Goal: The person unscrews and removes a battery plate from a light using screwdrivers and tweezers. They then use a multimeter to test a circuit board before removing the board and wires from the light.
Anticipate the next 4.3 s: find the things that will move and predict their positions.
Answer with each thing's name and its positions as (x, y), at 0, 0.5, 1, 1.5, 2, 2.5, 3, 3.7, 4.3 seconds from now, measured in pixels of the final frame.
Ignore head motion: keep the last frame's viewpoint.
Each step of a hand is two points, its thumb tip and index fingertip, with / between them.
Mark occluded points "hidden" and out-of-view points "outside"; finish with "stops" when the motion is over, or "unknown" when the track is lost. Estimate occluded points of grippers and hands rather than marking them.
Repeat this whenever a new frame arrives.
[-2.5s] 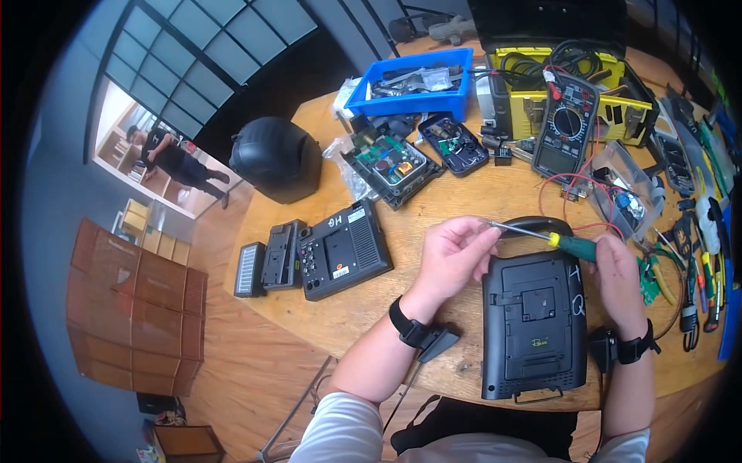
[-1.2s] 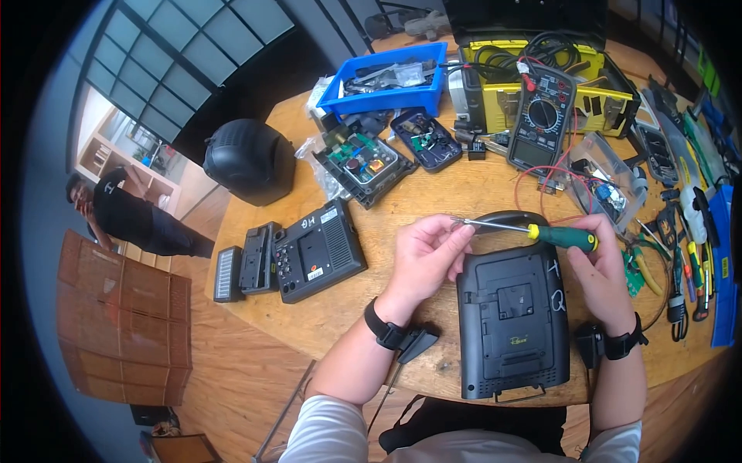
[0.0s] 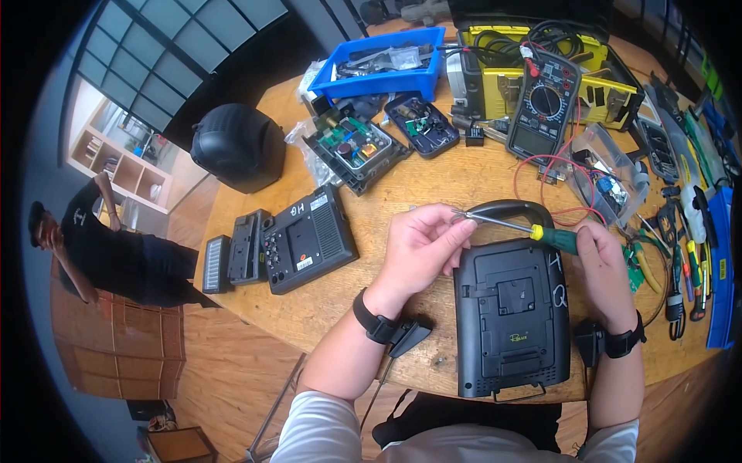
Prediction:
green and yellow screwdriver: (552, 237) (551, 234) (555, 228) (548, 231) (554, 239) (570, 213) (616, 219) (589, 239) (569, 239)
left hand: (469, 224)/(469, 226) (471, 224)/(469, 227) (466, 220)/(467, 228) (462, 217)/(466, 220) (467, 225)/(466, 230) (429, 207)/(422, 199) (430, 220)/(424, 217) (441, 219)/(437, 215) (504, 264)/(512, 252)
right hand: (568, 246)/(571, 232) (570, 237)/(573, 231) (576, 243)/(580, 228) (569, 245)/(574, 226) (575, 235)/(574, 241) (593, 212)/(591, 213) (647, 210)/(637, 196) (612, 219)/(610, 180) (580, 230)/(575, 168)

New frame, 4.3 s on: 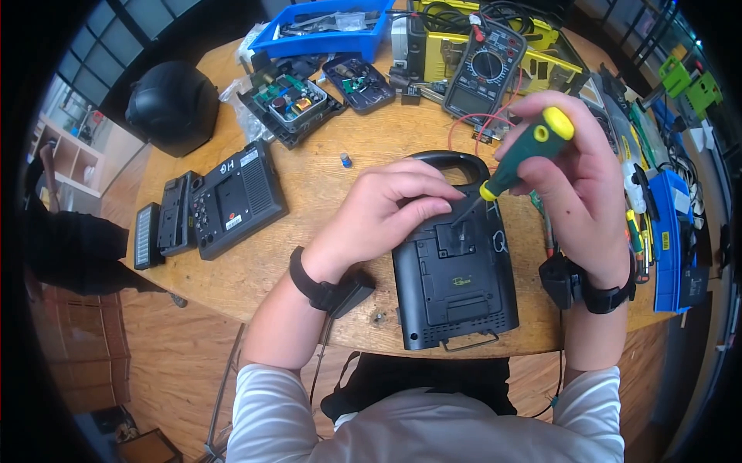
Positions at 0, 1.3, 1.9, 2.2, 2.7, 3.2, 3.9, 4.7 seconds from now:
green and yellow screwdriver: (514, 164) (487, 155) (484, 155) (482, 154) (485, 148) (484, 151) (476, 148) (487, 142)
left hand: (442, 206)/(451, 194) (457, 218)/(463, 211) (460, 224)/(460, 214) (462, 224)/(465, 215) (459, 218)/(463, 208) (460, 221)/(462, 209) (463, 219)/(463, 206) (467, 221)/(464, 205)
right hand: (526, 154)/(519, 101) (488, 170)/(509, 112) (484, 174)/(521, 112) (496, 157)/(511, 107) (502, 138)/(513, 85) (496, 148)/(499, 86) (480, 150)/(489, 75) (471, 167)/(501, 69)

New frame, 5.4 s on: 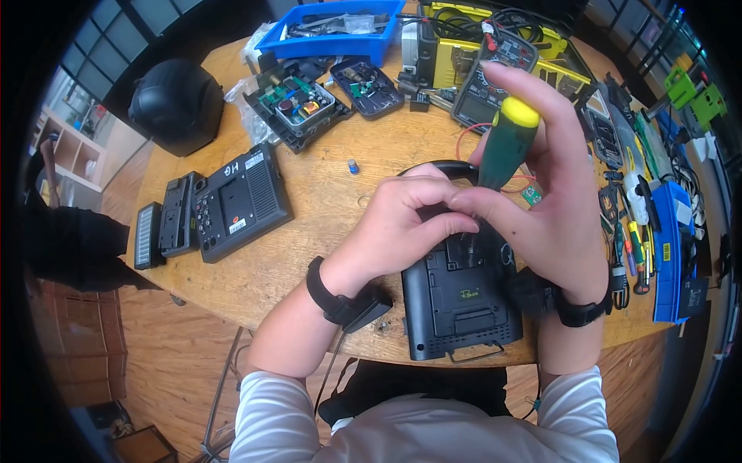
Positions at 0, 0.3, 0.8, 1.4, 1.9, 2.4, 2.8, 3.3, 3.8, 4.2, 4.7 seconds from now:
green and yellow screwdriver: (500, 161) (498, 153) (499, 162) (543, 139) (542, 141) (552, 141) (545, 141) (540, 141) (546, 142) stops
left hand: (469, 227)/(471, 212) (475, 229)/(471, 215) (470, 234)/(470, 219) (461, 243)/(459, 233) (457, 243)/(462, 234) (432, 197)/(429, 190) (345, 152)/(339, 152) (348, 156)/(340, 155) (349, 163)/(348, 150) (355, 163)/(352, 160) (346, 172)/(349, 167)
right hand: (465, 197)/(487, 75) (481, 198)/(496, 71) (494, 194)/(500, 67) (532, 169)/(551, 58) (528, 167)/(552, 60) (534, 170)/(560, 60) (534, 168)/(560, 53) (528, 172)/(559, 43) (530, 170)/(547, 54) (535, 173)/(575, 63) (530, 176)/(570, 64)

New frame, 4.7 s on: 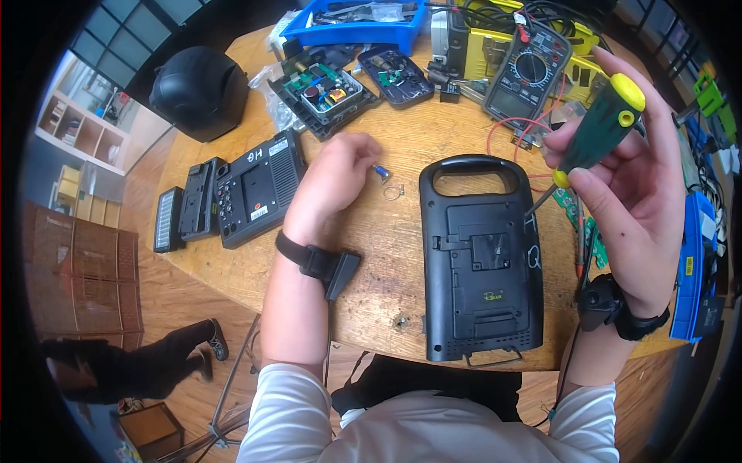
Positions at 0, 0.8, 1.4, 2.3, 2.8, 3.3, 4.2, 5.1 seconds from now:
green and yellow screwdriver: (587, 145) (588, 144) (587, 143) (602, 145) (603, 139) (511, 181) (539, 164) (658, 332)
small blue and silver cylinder: (381, 171) (380, 158) (381, 158) (385, 163) (386, 163) (440, 179) (392, 153) (385, 158)
left hand: (373, 162)/(376, 157) (381, 170)/(380, 156) (386, 171)/(378, 151) (385, 175)/(380, 160) (387, 173)/(385, 160) (437, 197)/(434, 155) (391, 167)/(386, 150) (385, 169)/(380, 150)
right hand: (566, 179)/(611, 59) (568, 178)/(604, 41) (570, 167)/(603, 56) (583, 176)/(623, 45) (576, 168)/(594, 80) (475, 197)/(477, 169) (538, 176)/(535, 163) unknown

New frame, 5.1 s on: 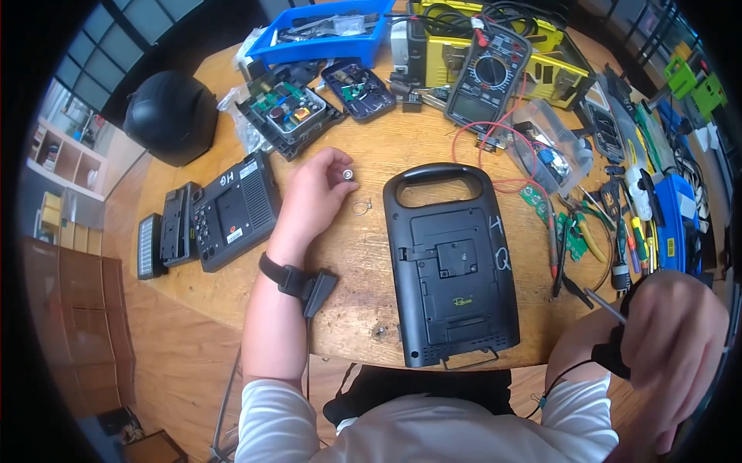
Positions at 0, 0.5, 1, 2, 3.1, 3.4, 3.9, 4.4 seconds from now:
green and yellow screwdriver: (632, 324) (638, 347) (684, 279) (505, 204) (468, 237) (467, 229) (463, 236) (480, 224)
right hand: (663, 422)/(657, 427) (653, 441)/(657, 428) (627, 300)/(616, 296) (495, 208)/(501, 205) (467, 245)/(449, 222) (467, 243)/(454, 224) (473, 241)/(459, 233) (471, 245)/(472, 231)

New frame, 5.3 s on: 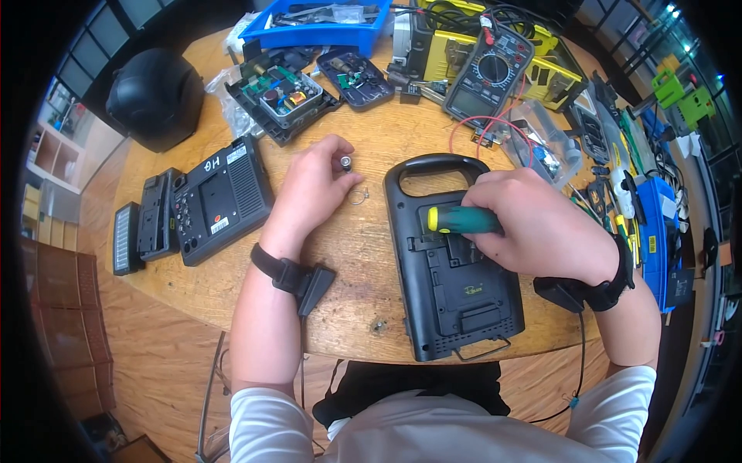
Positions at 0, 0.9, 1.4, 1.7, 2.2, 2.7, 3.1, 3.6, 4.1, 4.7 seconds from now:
green and yellow screwdriver: (485, 221) (508, 204) (544, 173) (600, 159) (565, 161) (565, 159) (558, 161) (578, 165) (569, 173) (561, 167)
small blue and silver cylinder: (345, 162) (345, 163) (345, 162) (365, 159) stops
left hand: (357, 177)/(346, 153) (359, 177)/(347, 155) (355, 181)/(346, 152) (377, 186)/(395, 138) (467, 222)/(479, 208) (470, 223)/(481, 210) (491, 216)/(496, 206) (506, 213)/(503, 207) (503, 218)/(505, 206) (499, 214)/(500, 202)
right hand: (484, 233)/(479, 222) (498, 224)/(497, 208) (512, 196)/(508, 164) (608, 162)/(601, 109) (556, 174)/(558, 126) (557, 174)/(558, 125) (535, 184)/(553, 123) (591, 169)/(591, 97) (554, 188)/(593, 127) (571, 181)/(590, 144)

